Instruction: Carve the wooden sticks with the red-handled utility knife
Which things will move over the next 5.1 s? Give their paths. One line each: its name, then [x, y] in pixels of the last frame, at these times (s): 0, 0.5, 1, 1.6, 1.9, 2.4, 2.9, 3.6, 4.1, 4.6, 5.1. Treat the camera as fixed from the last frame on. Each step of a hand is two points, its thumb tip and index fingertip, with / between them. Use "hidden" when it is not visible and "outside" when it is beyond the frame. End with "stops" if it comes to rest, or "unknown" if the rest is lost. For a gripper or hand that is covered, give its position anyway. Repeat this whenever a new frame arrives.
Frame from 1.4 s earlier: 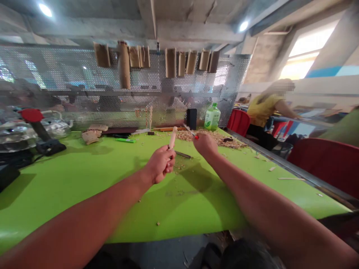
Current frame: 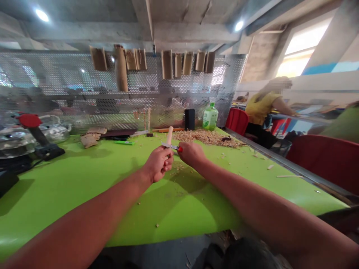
pale wooden stick: [169, 142] [171, 145] [169, 143] [171, 144] [173, 143] [168, 143] [171, 143] [169, 143] [169, 144] [176, 149] [170, 143]
red-handled utility knife: [178, 149] [182, 142] [178, 148] [180, 146] [180, 145] [187, 138] [180, 145] [182, 141] [177, 149] [188, 138] [181, 145]
left hand: [174, 151]/[170, 152] [180, 158]/[178, 153] [173, 152]/[170, 152] [176, 157]/[172, 154] [176, 156]/[173, 152] [174, 152]/[173, 147] [177, 155]/[172, 153] [175, 153]/[171, 152] [174, 154]/[170, 154] [184, 161]/[182, 159] [174, 152]/[172, 152]
right hand: [179, 149]/[181, 152] [190, 143]/[189, 145] [180, 147]/[181, 150] [182, 145]/[182, 148] [182, 144]/[181, 145] [189, 139]/[189, 142] [182, 145]/[182, 147] [183, 143]/[184, 145] [180, 148]/[181, 151] [195, 141]/[194, 144] [181, 147]/[183, 150]

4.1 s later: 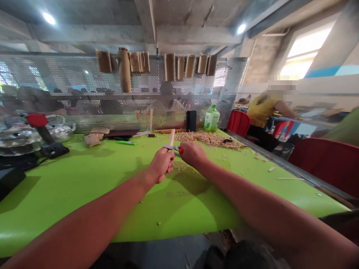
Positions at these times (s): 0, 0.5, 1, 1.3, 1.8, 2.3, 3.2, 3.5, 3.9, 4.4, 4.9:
pale wooden stick: [171, 144] [178, 149] [172, 143] [172, 144] [176, 146] [171, 143] [175, 147] [171, 144] [174, 147] [175, 149] [172, 145]
red-handled utility knife: [179, 149] [189, 139] [182, 146] [180, 147] [206, 136] [180, 149] [200, 135] [180, 149] [184, 144] [199, 136] [179, 148]
left hand: [176, 155]/[172, 154] [185, 161]/[183, 159] [176, 152]/[173, 152] [176, 154]/[174, 154] [182, 156]/[179, 157] [177, 150]/[173, 152] [183, 156]/[179, 156] [176, 153]/[172, 153] [179, 156]/[175, 155] [181, 157]/[178, 157] [177, 155]/[173, 155]
right hand: [181, 149]/[182, 151] [196, 142]/[196, 145] [182, 147]/[184, 150] [182, 147]/[183, 150] [203, 137]/[204, 141] [181, 148]/[182, 152] [200, 137]/[200, 140] [181, 149]/[182, 152] [186, 145]/[185, 148] [200, 138]/[201, 140] [181, 148]/[182, 151]

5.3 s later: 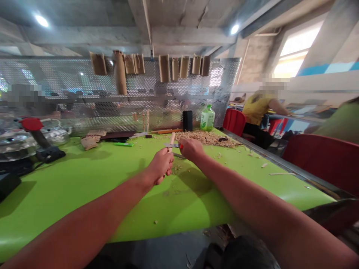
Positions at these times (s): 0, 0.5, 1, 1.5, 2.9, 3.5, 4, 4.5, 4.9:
pale wooden stick: [171, 147] [165, 145] [169, 146] [186, 156] [170, 148] [167, 144] stops
red-handled utility knife: [179, 146] [183, 140] [178, 145] [203, 134] [181, 141] [177, 147] [178, 146] [186, 138] [176, 148]
left hand: [174, 157]/[171, 157] [172, 152]/[169, 153] [175, 153]/[171, 154] [186, 161]/[184, 160] [181, 160]/[177, 158] [172, 154]/[168, 153] stops
right hand: [181, 145]/[181, 146] [184, 141]/[185, 144] [181, 145]/[181, 147] [202, 137]/[202, 140] [191, 141]/[190, 143] [178, 147]/[179, 150] [181, 145]/[181, 147] [186, 141]/[187, 143] [179, 148]/[179, 150]

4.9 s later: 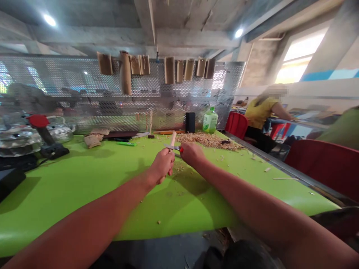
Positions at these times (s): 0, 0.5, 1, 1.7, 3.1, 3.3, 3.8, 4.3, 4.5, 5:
pale wooden stick: [172, 146] [174, 148] [186, 158] [171, 144] [171, 146] [173, 146] [177, 149] [173, 147] [174, 147] [176, 149]
red-handled utility knife: [179, 149] [182, 147] [199, 139] [179, 148] [183, 144] [181, 146] [185, 144] [191, 139] [184, 144] [185, 143]
left hand: [175, 154]/[173, 156] [179, 156]/[176, 156] [188, 165]/[186, 165] [176, 151]/[173, 154] [176, 153]/[173, 155] [177, 153]/[175, 156] [183, 160]/[181, 161] [177, 154]/[176, 156] [178, 154]/[177, 156] [180, 157]/[178, 158]
right hand: [182, 149]/[182, 151] [185, 146]/[184, 148] [204, 141]/[204, 144] [181, 147]/[182, 150] [185, 144]/[186, 145] [183, 145]/[183, 147] [195, 142]/[194, 144] [191, 140]/[192, 142] [186, 145]/[187, 146] [189, 143]/[188, 145]

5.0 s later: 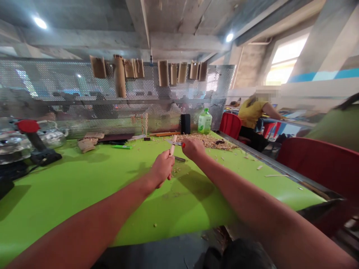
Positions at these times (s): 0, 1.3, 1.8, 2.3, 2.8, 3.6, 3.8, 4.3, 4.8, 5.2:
pale wooden stick: [172, 151] [170, 154] [167, 152] [187, 167] [167, 153] [171, 155] [172, 156] [167, 155] [169, 155] [172, 155]
red-handled utility knife: [181, 145] [180, 143] [177, 147] [212, 141] [180, 146] [181, 145] stops
left hand: [176, 159]/[174, 159] [176, 161]/[175, 156] [173, 153]/[171, 158] [185, 160]/[186, 165] [172, 154]/[171, 159] [176, 155]/[174, 161] [178, 159]/[177, 164] [172, 154]/[171, 159] [174, 156]/[171, 161] [176, 157]/[174, 162]
right hand: [185, 144]/[184, 146] [183, 145]/[184, 146] [180, 146]/[180, 148] [207, 140]/[208, 143] [181, 147]/[182, 148] [183, 144]/[183, 145] [189, 144]/[188, 145] [182, 143]/[182, 144] stops

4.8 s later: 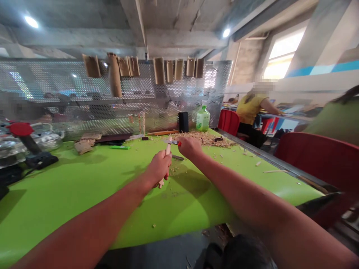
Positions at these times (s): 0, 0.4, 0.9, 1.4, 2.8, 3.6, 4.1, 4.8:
pale wooden stick: [167, 154] [170, 154] [164, 151] [166, 152] [170, 143] [164, 139] [168, 143] [167, 145]
red-handled utility knife: [177, 143] [180, 142] [186, 133] [176, 143] [186, 135] [175, 146] stops
left hand: [172, 155]/[170, 160] [174, 156]/[173, 161] [168, 152]/[171, 153] [171, 153]/[173, 155] [172, 155]/[172, 152] [169, 149]/[165, 151] [171, 151]/[168, 153] [171, 153]/[169, 154]
right hand: [180, 143]/[180, 144] [182, 142]/[182, 143] [187, 138]/[188, 139] [179, 143]/[180, 145] [177, 136]/[180, 142] [177, 146]/[174, 144] [178, 146]/[177, 147] [179, 145]/[177, 145]

